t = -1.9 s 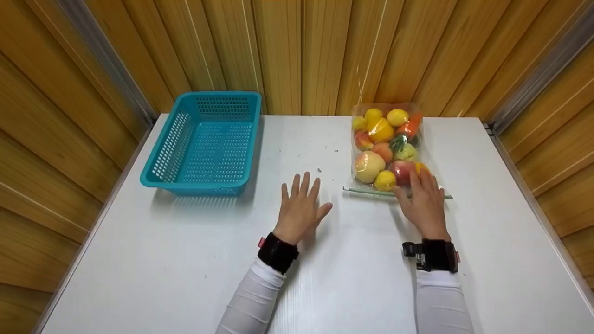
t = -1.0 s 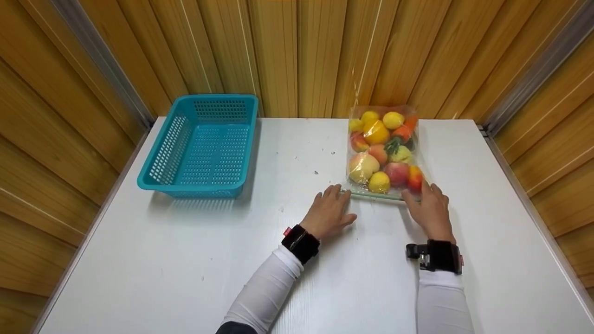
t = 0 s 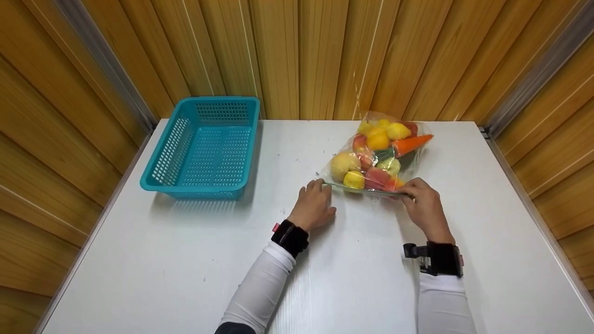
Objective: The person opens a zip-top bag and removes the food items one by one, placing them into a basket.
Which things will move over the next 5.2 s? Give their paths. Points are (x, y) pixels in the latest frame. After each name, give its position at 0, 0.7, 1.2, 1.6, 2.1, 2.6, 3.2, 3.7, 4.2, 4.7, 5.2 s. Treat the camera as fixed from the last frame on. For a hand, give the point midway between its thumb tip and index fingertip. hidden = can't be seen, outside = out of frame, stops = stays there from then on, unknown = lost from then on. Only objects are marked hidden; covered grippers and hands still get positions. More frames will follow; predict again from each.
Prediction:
clear zip-top bag of fruits and vegetables: (376, 158) (370, 161) (363, 163) (354, 167) (339, 174) (336, 174) (336, 169) (337, 169) (336, 171) stops
left hand: (336, 201) (316, 191) (313, 186) (314, 183) (320, 189) (305, 177) (310, 177) (320, 193) (317, 190) (320, 194) (328, 201)
right hand: (403, 196) (401, 185) (400, 184) (394, 184) (387, 185) (383, 191) (382, 187) (386, 184) (389, 190) (360, 199) (338, 202)

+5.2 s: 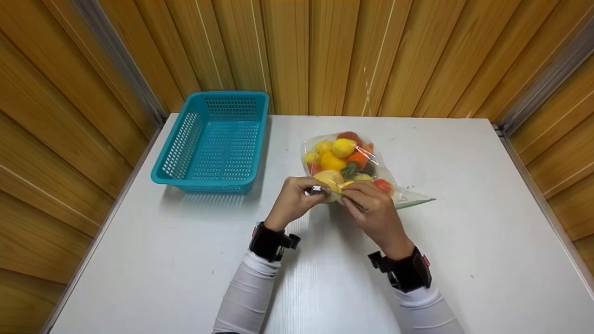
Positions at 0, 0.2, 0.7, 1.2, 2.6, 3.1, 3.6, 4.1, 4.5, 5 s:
left hand: (337, 197) (337, 199) (334, 201) (331, 204) (334, 210) (334, 208) (331, 206) (334, 202) (331, 196) (331, 196)
right hand: (347, 199) (350, 195) (343, 200) (325, 203) (332, 201) (333, 201) (336, 198) stops

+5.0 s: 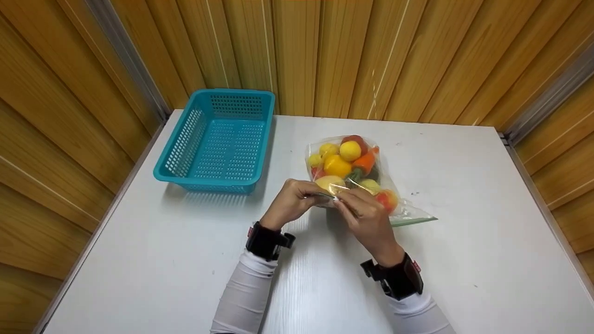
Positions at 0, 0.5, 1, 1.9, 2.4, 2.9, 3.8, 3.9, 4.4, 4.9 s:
right hand: (340, 201) (339, 203) (339, 203) (341, 203) (344, 202) (345, 201) (348, 202) stops

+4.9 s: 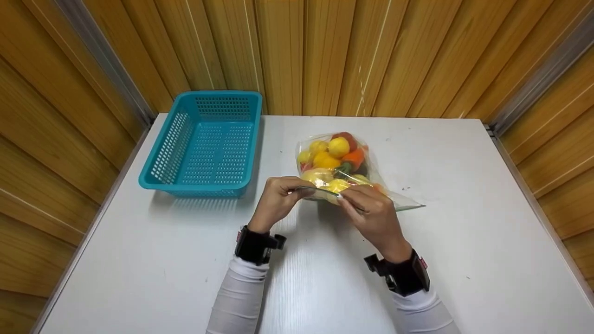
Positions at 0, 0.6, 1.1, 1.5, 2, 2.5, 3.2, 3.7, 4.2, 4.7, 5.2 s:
right hand: (345, 199) (347, 199) (349, 199) (351, 199) (353, 199) (354, 198) (357, 197) (359, 198) (359, 198) (362, 198) (364, 199)

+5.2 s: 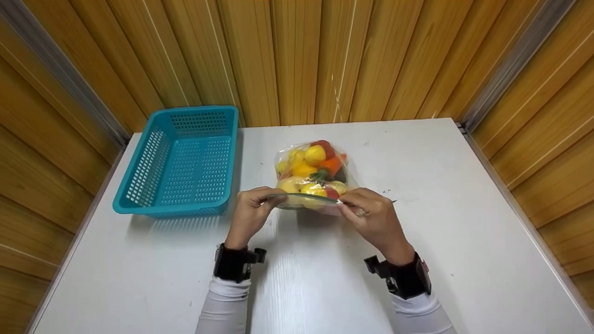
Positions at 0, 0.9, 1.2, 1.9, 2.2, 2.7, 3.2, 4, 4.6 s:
right hand: (345, 206) (348, 204) (350, 204) (354, 205) (355, 205) (360, 203) (364, 202) (369, 202) (374, 202)

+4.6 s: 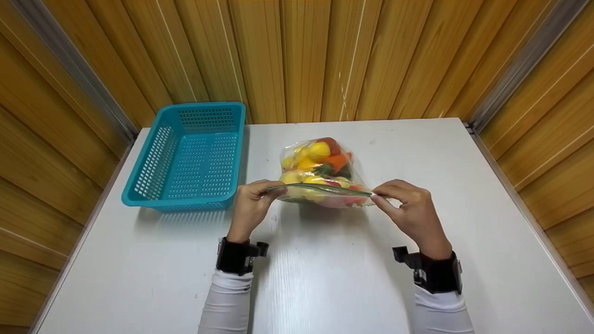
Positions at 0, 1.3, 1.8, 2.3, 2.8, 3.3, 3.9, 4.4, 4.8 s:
right hand: (379, 199) (387, 196) (392, 194) (392, 195) (390, 195) (379, 198) (375, 197) (358, 204) (350, 208)

